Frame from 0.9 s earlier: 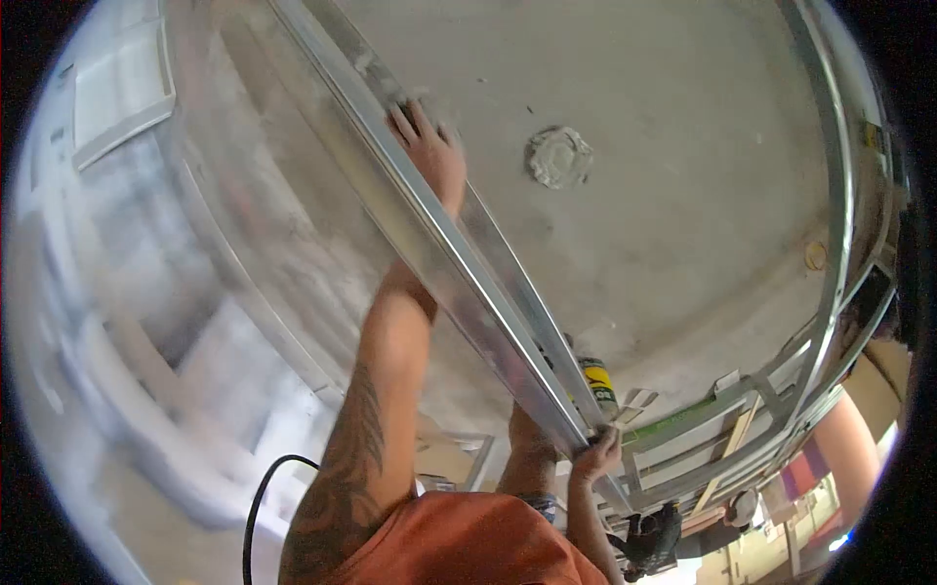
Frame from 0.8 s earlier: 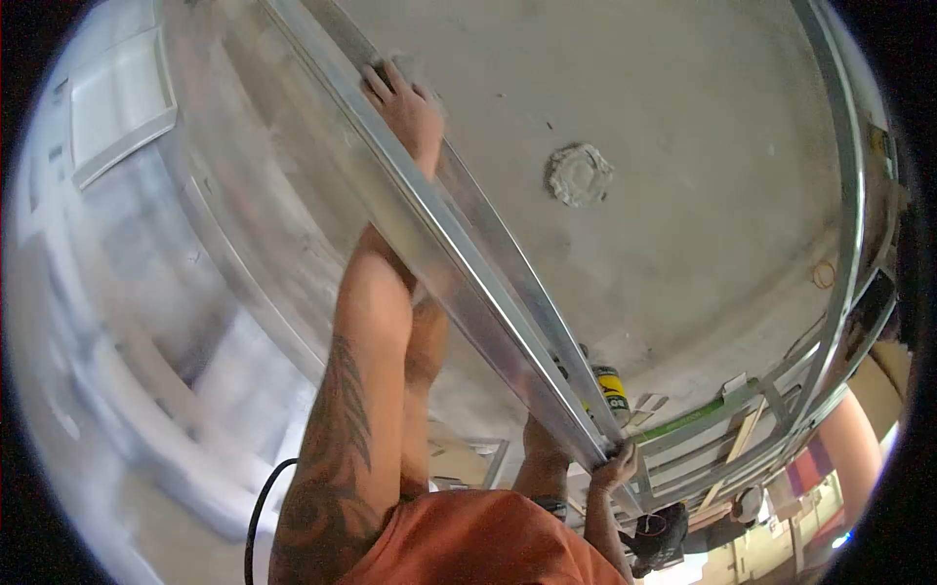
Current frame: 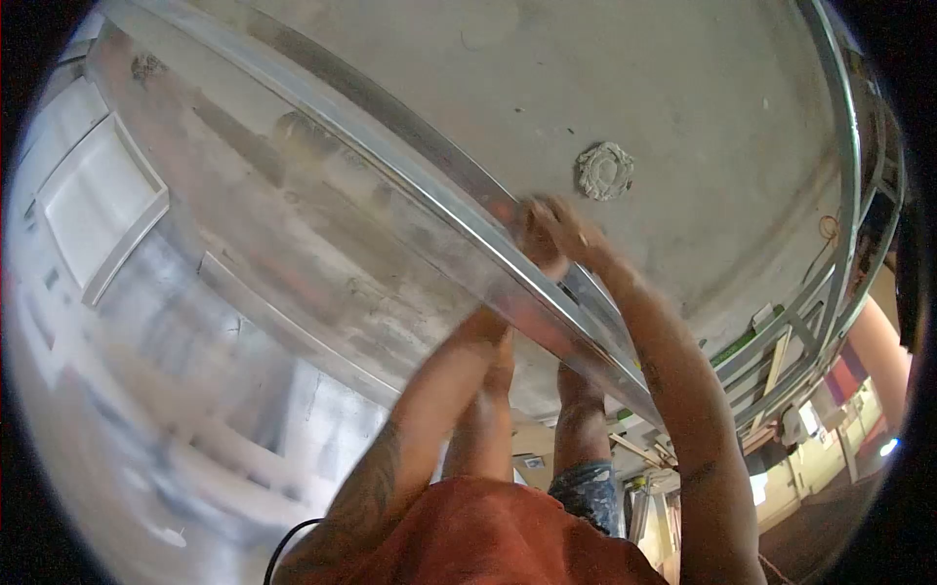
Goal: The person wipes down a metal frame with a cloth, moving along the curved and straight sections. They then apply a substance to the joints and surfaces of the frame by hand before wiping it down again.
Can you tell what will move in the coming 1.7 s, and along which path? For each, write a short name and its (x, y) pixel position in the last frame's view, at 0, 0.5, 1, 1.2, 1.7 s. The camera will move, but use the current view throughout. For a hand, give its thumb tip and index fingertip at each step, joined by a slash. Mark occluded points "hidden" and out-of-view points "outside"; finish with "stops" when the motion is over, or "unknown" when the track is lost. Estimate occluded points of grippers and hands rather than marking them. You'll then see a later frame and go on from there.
grey-white wiping cloth: (533, 227) (605, 299) (471, 164) (586, 275) (503, 192)
left hand: (563, 231)/(555, 211) (526, 292)/(531, 276) (220, 12)/(171, 39) (218, 17)/(168, 46) (212, 48)/(181, 42)
right hand: (540, 209)/(538, 192) (602, 310)/(608, 283) (478, 196)/(493, 162) (586, 288)/(593, 262) (497, 196)/(510, 173)

